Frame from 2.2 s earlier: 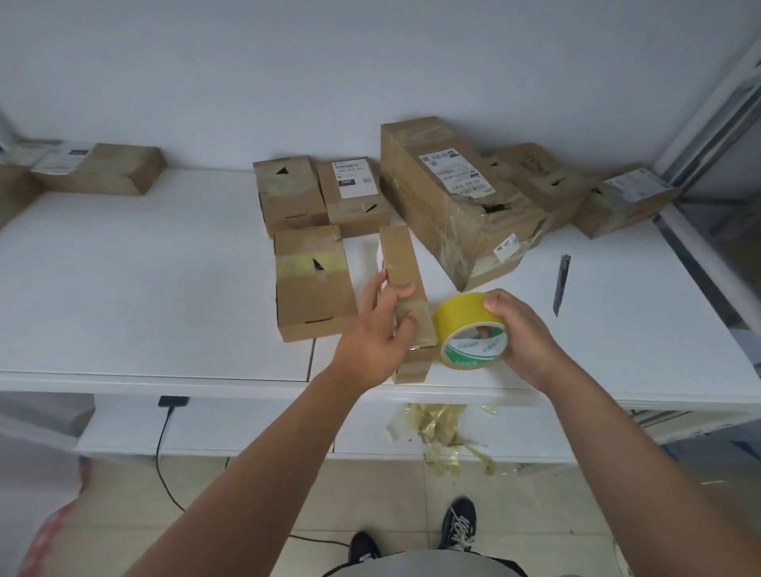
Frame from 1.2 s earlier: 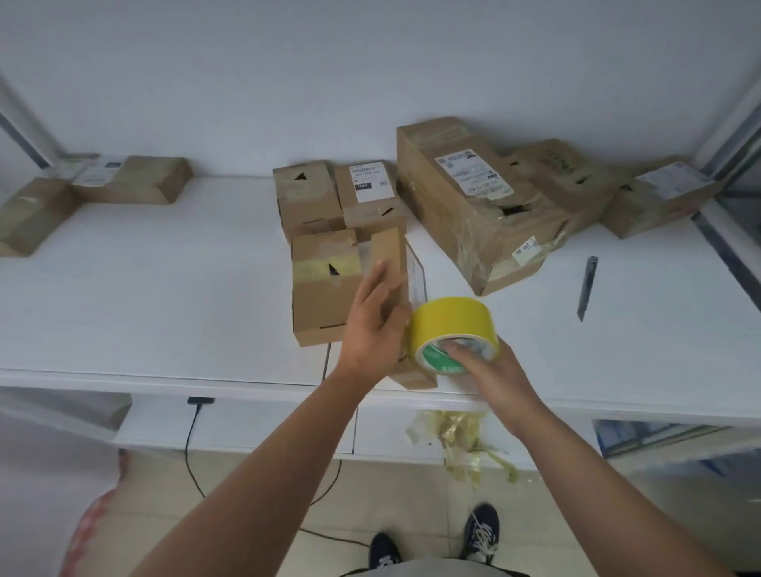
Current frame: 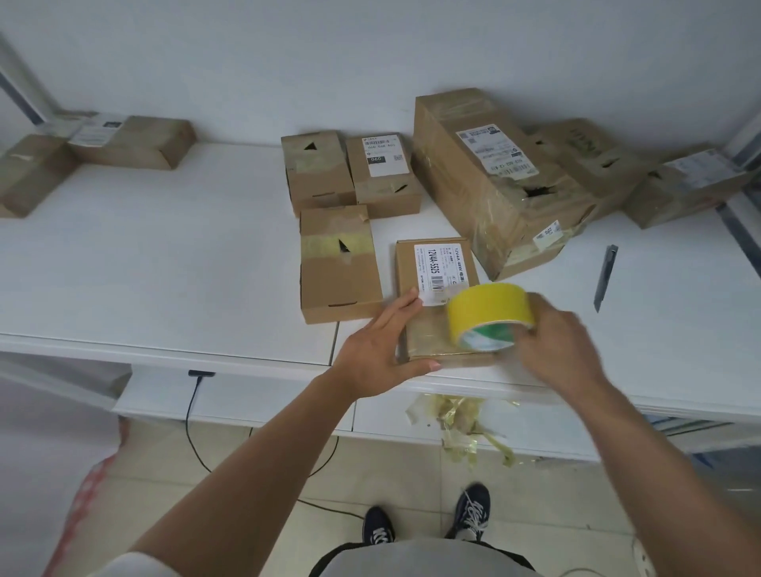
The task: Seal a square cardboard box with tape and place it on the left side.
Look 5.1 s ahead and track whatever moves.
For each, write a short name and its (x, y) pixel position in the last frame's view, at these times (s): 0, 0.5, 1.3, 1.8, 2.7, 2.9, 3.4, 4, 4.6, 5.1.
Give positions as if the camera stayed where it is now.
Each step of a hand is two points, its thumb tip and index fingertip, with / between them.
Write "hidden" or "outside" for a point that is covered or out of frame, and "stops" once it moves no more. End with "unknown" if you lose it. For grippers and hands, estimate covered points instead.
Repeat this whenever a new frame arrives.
flat cardboard box with white labels: (440, 300) (446, 301) (445, 299) (446, 293) (446, 296) (447, 296) (446, 295) (445, 294) (444, 286) (426, 280)
yellow tape roll: (490, 316) (524, 321) (546, 326) (535, 325) (545, 327) (544, 326) (547, 327) (544, 331) (524, 304) (488, 283)
left hand: (439, 363)/(421, 295) (448, 352)/(422, 296) (445, 361)/(433, 312) (476, 310)/(445, 295) (481, 300)/(466, 267) (493, 307)/(464, 267) (494, 309)/(467, 267) (491, 309)/(452, 267) (450, 285)/(435, 245) (411, 281)/(424, 242)
right hand: (515, 321)/(520, 303) (531, 329)/(528, 320) (576, 333)/(577, 316) (574, 329)/(568, 302) (582, 335)/(578, 313) (582, 332)/(576, 310) (579, 332)/(581, 314) (568, 333)/(576, 319) (539, 305)/(538, 303) (475, 297)/(473, 292)

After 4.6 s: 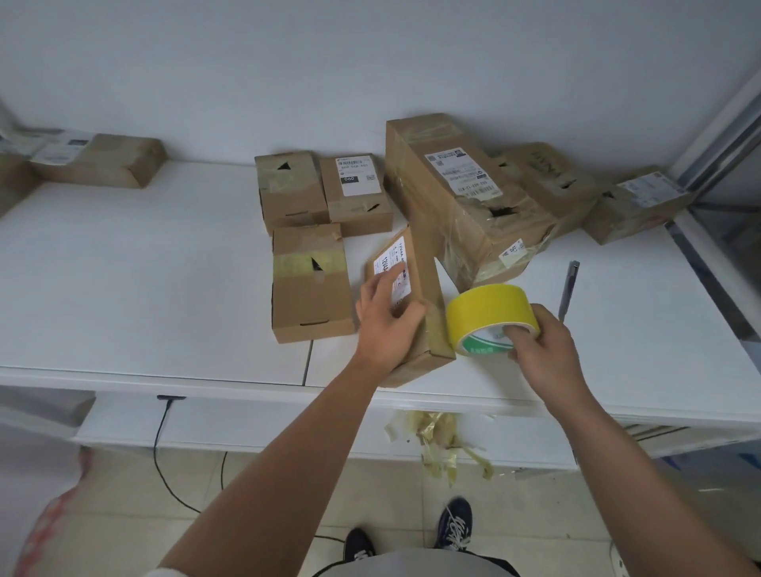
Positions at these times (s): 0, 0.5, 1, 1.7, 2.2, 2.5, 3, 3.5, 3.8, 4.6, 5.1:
flat cardboard box with white labels: (415, 303) (397, 299) (403, 304) (409, 308) (402, 297) (398, 294) (391, 294) (423, 311) (404, 312) (405, 318) (406, 328)
yellow tape roll: (491, 320) (455, 300) (456, 306) (485, 326) (474, 329) (469, 331) (436, 319) (432, 338) (407, 340) (445, 341) (478, 351)
left hand: (420, 303)/(406, 263) (382, 299)/(394, 261) (388, 303)/(410, 286) (405, 309)/(412, 284) (441, 291)/(420, 266) (456, 297)/(433, 271) (376, 304)/(384, 274) (386, 341)/(397, 315) (416, 377)/(392, 316) (436, 387)/(391, 305) (433, 387)/(399, 304)
right hand: (505, 320)/(504, 318) (444, 314)/(441, 310) (451, 321)/(445, 316) (482, 338)/(482, 339) (469, 339)/(472, 337) (463, 339)/(464, 341) (421, 329)/(424, 324) (443, 340)/(454, 346) (420, 343)/(429, 346) (444, 345)/(444, 340) (498, 353)/(499, 352)

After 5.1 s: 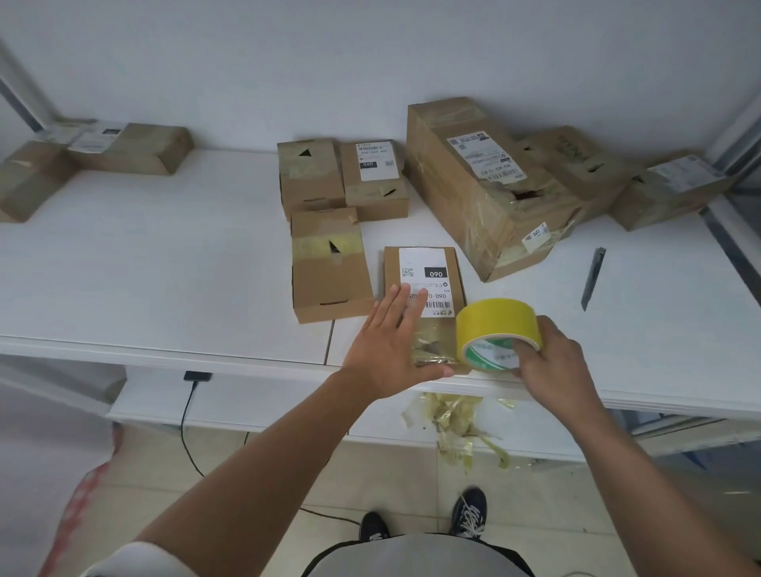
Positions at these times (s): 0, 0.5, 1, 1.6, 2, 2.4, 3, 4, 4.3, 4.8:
yellow tape roll: (498, 334) (510, 335) (510, 335) (518, 334) (557, 342) (666, 344) outside (733, 356) stops
metal utility knife: (592, 278) (592, 278) (592, 278) (592, 278) (592, 278) (592, 278) (592, 278) (635, 251) (532, 241) (545, 234)
left hand: (452, 368)/(419, 287) (452, 368)/(429, 295) (452, 362)/(451, 310) (469, 310)/(454, 276) (483, 321)/(454, 279) (479, 313)/(455, 276) (497, 321)/(446, 274) (483, 326)/(440, 273) (473, 308)/(440, 272) (461, 302)/(445, 273)
right hand: (519, 336)/(520, 335) (534, 339)/(538, 326) (535, 335)/(539, 317) (545, 340)/(549, 322) (546, 348)/(551, 327) (584, 348)/(580, 299) (585, 350)/(579, 310) (606, 256)/(601, 260) (524, 255)/(550, 238) (527, 248)/(529, 247)

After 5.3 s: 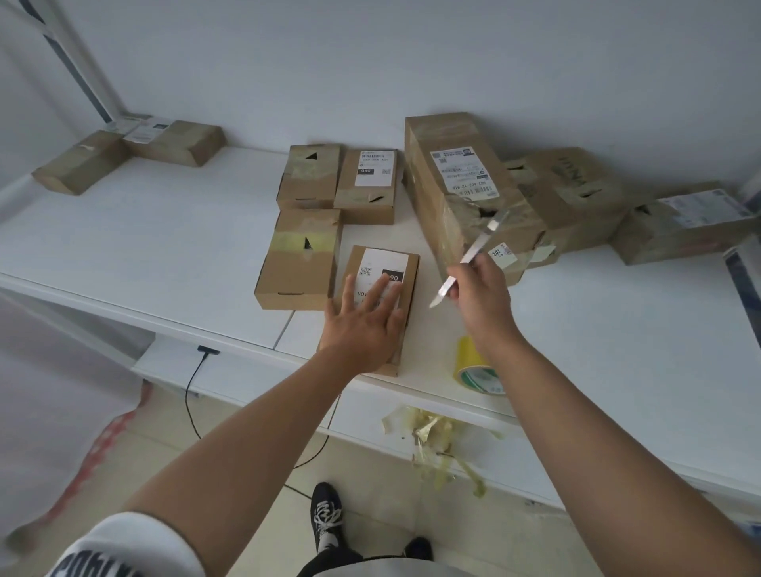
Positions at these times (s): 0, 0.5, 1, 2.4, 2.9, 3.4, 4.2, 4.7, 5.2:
metal utility knife: (470, 257) (434, 254) (426, 298) (453, 272) (569, 309) (565, 315) (559, 323) stops
right hand: (451, 267)/(458, 276) (420, 265)/(430, 258) (417, 297)/(418, 305) (442, 266)/(438, 276) (573, 332)/(562, 308) (521, 285)/(517, 276) (422, 333)/(421, 338) (413, 336)/(411, 338) (397, 355)/(408, 337)

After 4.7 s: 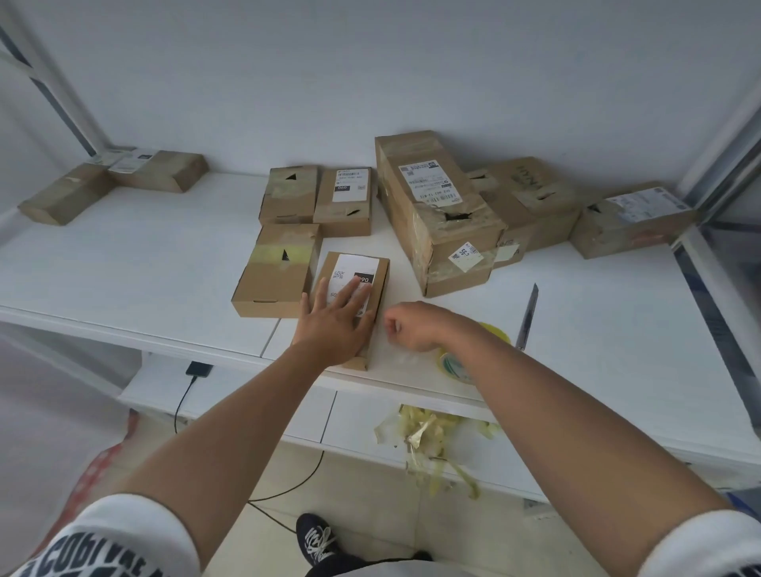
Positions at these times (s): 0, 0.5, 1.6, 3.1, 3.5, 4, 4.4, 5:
flat cardboard box with white labels: (348, 307) (345, 308) (343, 308) (144, 247) (35, 262) (4, 235) (20, 235) (26, 237)
left hand: (371, 309)/(367, 281) (369, 308)/(365, 281) (344, 311)/(346, 287) (137, 313)/(94, 259) outside/(35, 283) outside/(25, 255) (0, 252)/(35, 252) outside/(1, 248)
right hand: (391, 334)/(390, 337) (378, 354)/(388, 338) (365, 334)/(367, 341) (153, 305)/(174, 300) (60, 287)/(87, 313) (6, 232)/(44, 245) (26, 223)/(42, 246) (51, 199)/(83, 204)

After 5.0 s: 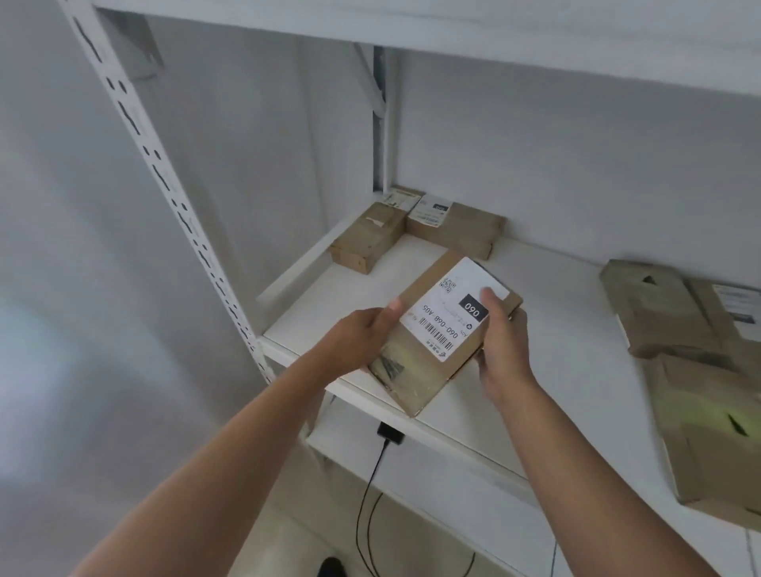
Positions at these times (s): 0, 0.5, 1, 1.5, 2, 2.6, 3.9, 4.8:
flat cardboard box with white labels: (438, 330) (362, 306) (357, 312) (360, 322) (383, 308) (397, 283) (404, 235) (522, 312)
left hand: (399, 298)/(398, 332) (346, 258)/(348, 273) (340, 268)/(339, 286) (340, 283)/(344, 302) (364, 335)/(364, 298) (363, 305)/(353, 283) (361, 308)/(355, 287) outside
right hand: (482, 291)/(490, 296) (448, 298)/(461, 311) (432, 307)/(456, 304) (432, 315)/(445, 316) (462, 310)/(479, 328) (410, 342)/(425, 322) (417, 285)/(437, 249) outside

